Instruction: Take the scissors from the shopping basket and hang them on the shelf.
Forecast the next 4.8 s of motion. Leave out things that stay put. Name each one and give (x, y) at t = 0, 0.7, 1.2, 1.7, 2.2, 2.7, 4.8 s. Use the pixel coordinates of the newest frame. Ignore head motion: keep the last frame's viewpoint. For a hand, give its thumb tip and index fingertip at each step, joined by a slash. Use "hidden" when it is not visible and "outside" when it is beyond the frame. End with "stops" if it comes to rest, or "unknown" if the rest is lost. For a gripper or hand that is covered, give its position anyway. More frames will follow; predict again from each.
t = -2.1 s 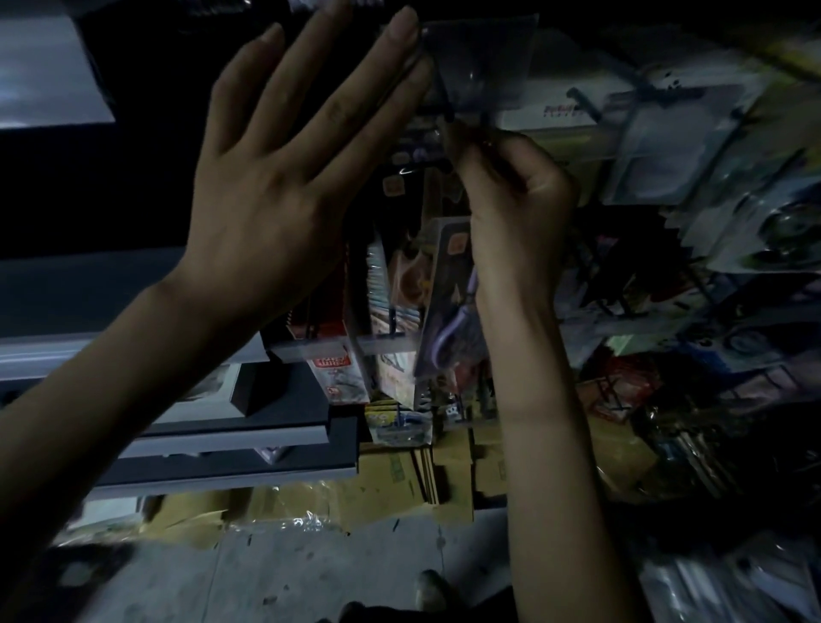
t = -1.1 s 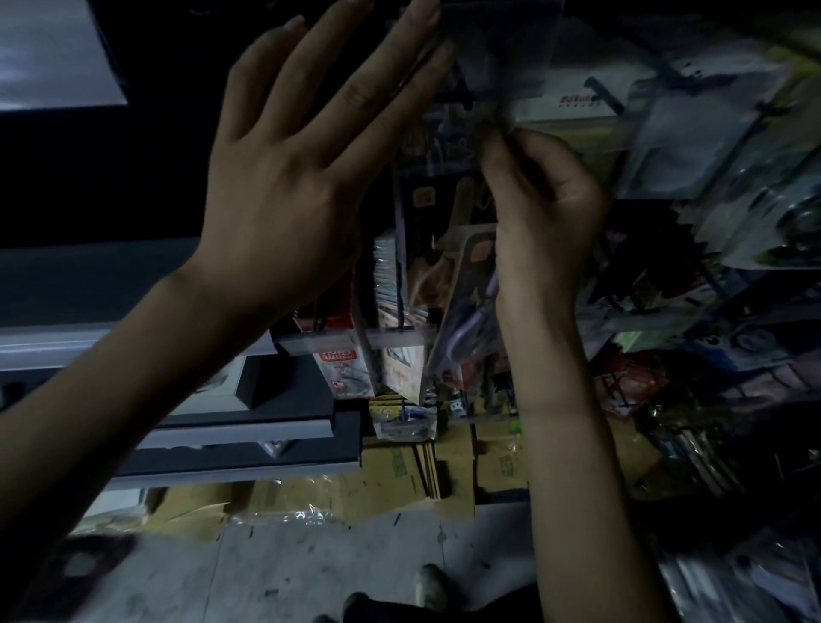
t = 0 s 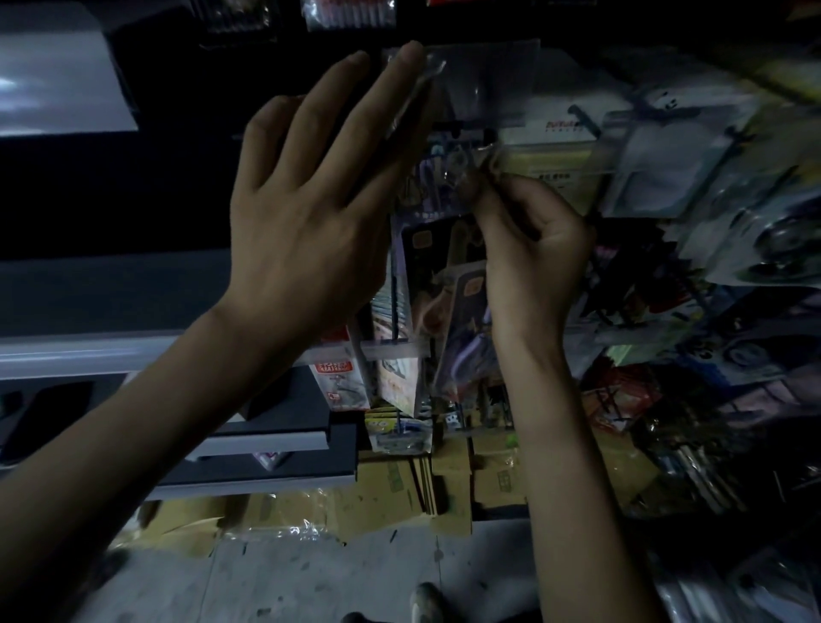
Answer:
pink scissors pack: (439, 257) (430, 230) (432, 228) (437, 234) (436, 235) (430, 204) (432, 201)
purple scissors pack: (467, 328) (452, 288) (477, 315) (494, 316) (496, 387) (469, 337) (443, 348)
clear plastic price tag holder: (477, 83) (473, 84) (447, 133) (458, 145) stops
left hand: (385, 160)/(412, 75) (377, 167)/(413, 77) (387, 215)/(417, 165) (393, 251)/(378, 213) (400, 265)/(395, 263) (400, 225)/(397, 223) unknown
right hand: (475, 186)/(473, 189) (476, 148)/(471, 158) (468, 172)/(465, 183) (474, 174)/(477, 190) (459, 257)/(467, 263) (444, 212)/(463, 220) (493, 282)/(482, 273)

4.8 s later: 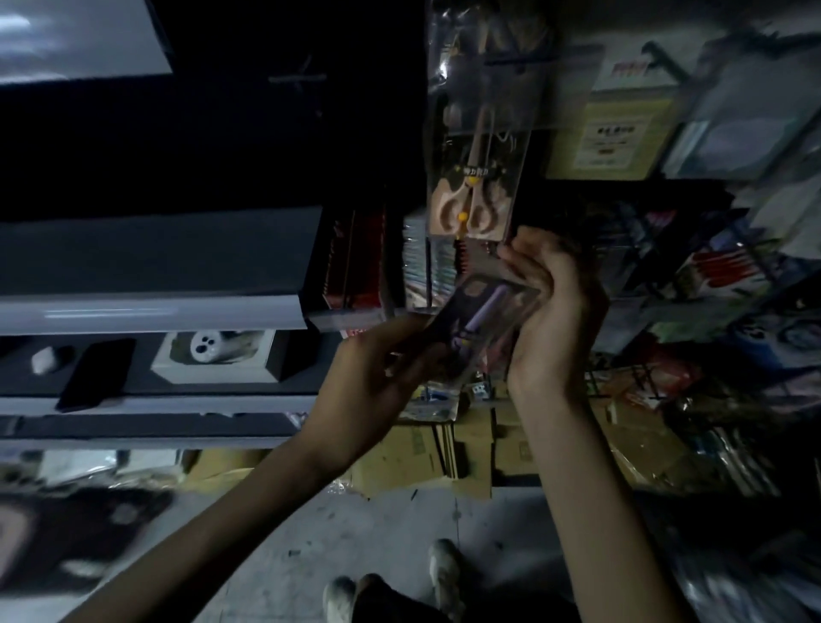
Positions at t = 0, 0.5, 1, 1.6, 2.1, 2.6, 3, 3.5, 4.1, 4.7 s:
purple scissors pack: (481, 319) (459, 328) (495, 321) (513, 308) (505, 267) (509, 218) (493, 190) (492, 191) (496, 223) (485, 213)
clear plastic price tag holder: (532, 87) (532, 87) (532, 87) (533, 81) (522, 65) (540, 20) (542, 15) (537, 21) stops
right hand: (540, 249)/(527, 239) (509, 252)/(499, 247) (522, 243)/(513, 231) (548, 232)/(536, 232) (532, 191)/(527, 189) (548, 132)/(535, 131) (525, 102)/(516, 127) (525, 108)/(517, 121) (531, 129)/(519, 129) (530, 103)/(536, 120)

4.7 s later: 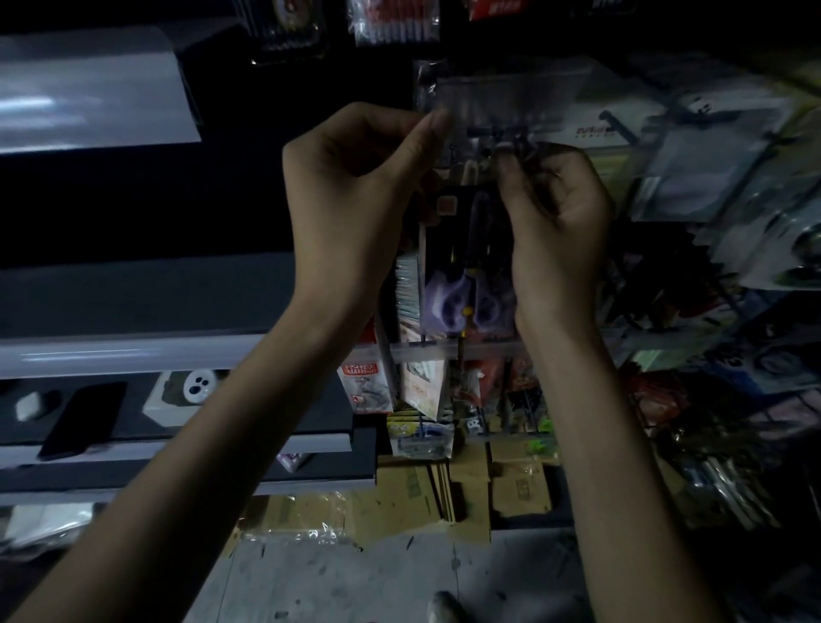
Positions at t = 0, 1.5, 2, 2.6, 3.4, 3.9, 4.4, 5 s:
purple scissors pack: (472, 254) (471, 244) (478, 243) (470, 217) (468, 208) stops
clear plastic price tag holder: (507, 105) (495, 156) stops
left hand: (432, 129)/(425, 156) (429, 220)/(423, 195) (442, 260)/(443, 252) (430, 244)/(430, 238) (445, 238)/(426, 215) (445, 235)/(449, 226) (443, 237)/(434, 215) (445, 233)/(438, 219)
right hand: (506, 162)/(512, 176) (502, 171)/(510, 177) (505, 191)/(522, 183) (475, 240)/(516, 212) (475, 238)/(519, 211) (462, 220)/(494, 196) (471, 238)/(524, 197) (470, 227)/(515, 190)

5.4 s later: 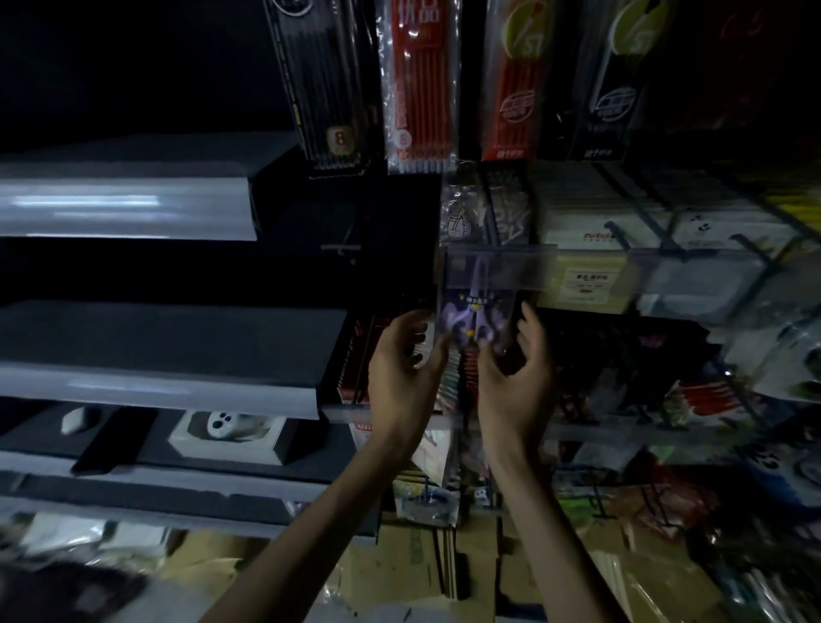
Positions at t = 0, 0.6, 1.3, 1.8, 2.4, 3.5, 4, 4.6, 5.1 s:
left hand: (450, 332)/(430, 312) outside/(232, 575) outside outside unknown
right hand: (488, 340)/(531, 307) (310, 553)/(319, 486) outside outside unknown

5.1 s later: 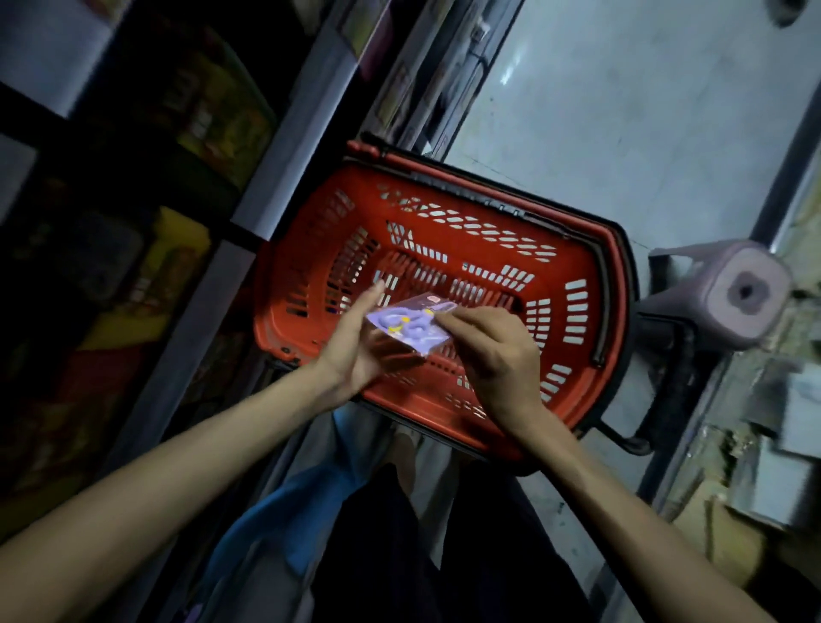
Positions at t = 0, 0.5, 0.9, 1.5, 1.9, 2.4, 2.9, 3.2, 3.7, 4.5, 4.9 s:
purple scissors pack: (413, 321) (480, 265) (728, 300) outside outside outside hidden hidden hidden hidden hidden
left hand: (384, 287)/(423, 315) (460, 301)/(463, 272) (676, 350)/(682, 291) outside outside outside unknown
right hand: (460, 324)/(449, 309) (565, 327)/(600, 272) (790, 337)/(791, 312) outside outside outside unknown

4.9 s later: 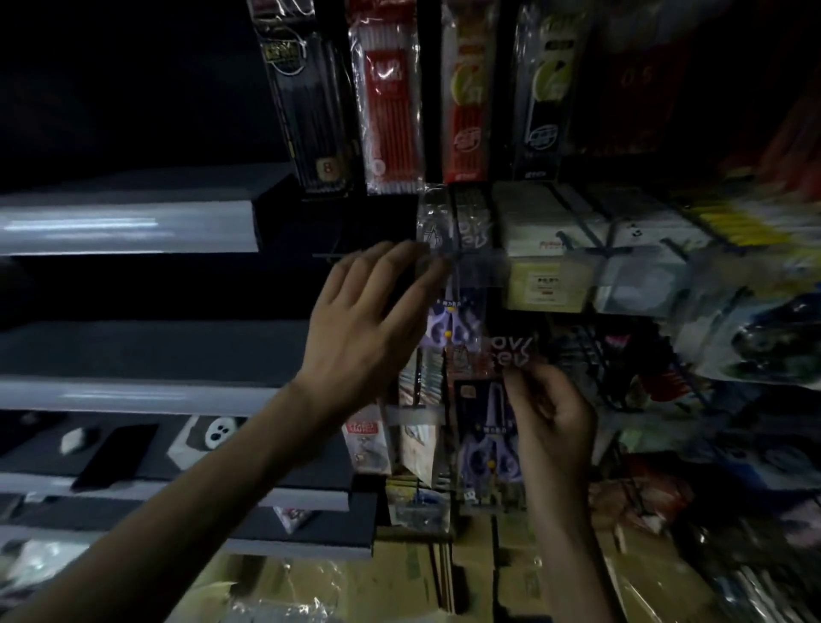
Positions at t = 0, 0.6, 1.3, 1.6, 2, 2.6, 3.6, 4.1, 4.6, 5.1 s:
purple scissors pack: (490, 430) (518, 397) (487, 387) (458, 364) (456, 343) (451, 337) (452, 323) (452, 328) (460, 323) (448, 301)
clear plastic price tag holder: (459, 270) (463, 265) (458, 235) (459, 231) (464, 228) (465, 227) (467, 228) (457, 267) stops
left hand: (413, 292)/(426, 252) (422, 282)/(433, 243) (427, 240)/(416, 235) (421, 243)/(422, 246) (420, 243)/(427, 255) (420, 242)/(427, 256) (422, 245)/(426, 257) (414, 303)/(398, 259) (436, 328)/(423, 310) (419, 301)/(418, 294)
right hand: (513, 373)/(510, 364) (536, 339)/(538, 342) (508, 320)/(507, 325) (482, 300)/(481, 303) (481, 282)/(479, 285) (472, 281)/(470, 286) (474, 262)/(476, 269) (480, 271)/(478, 284) (470, 318)/(497, 309) (467, 295)/(489, 289)

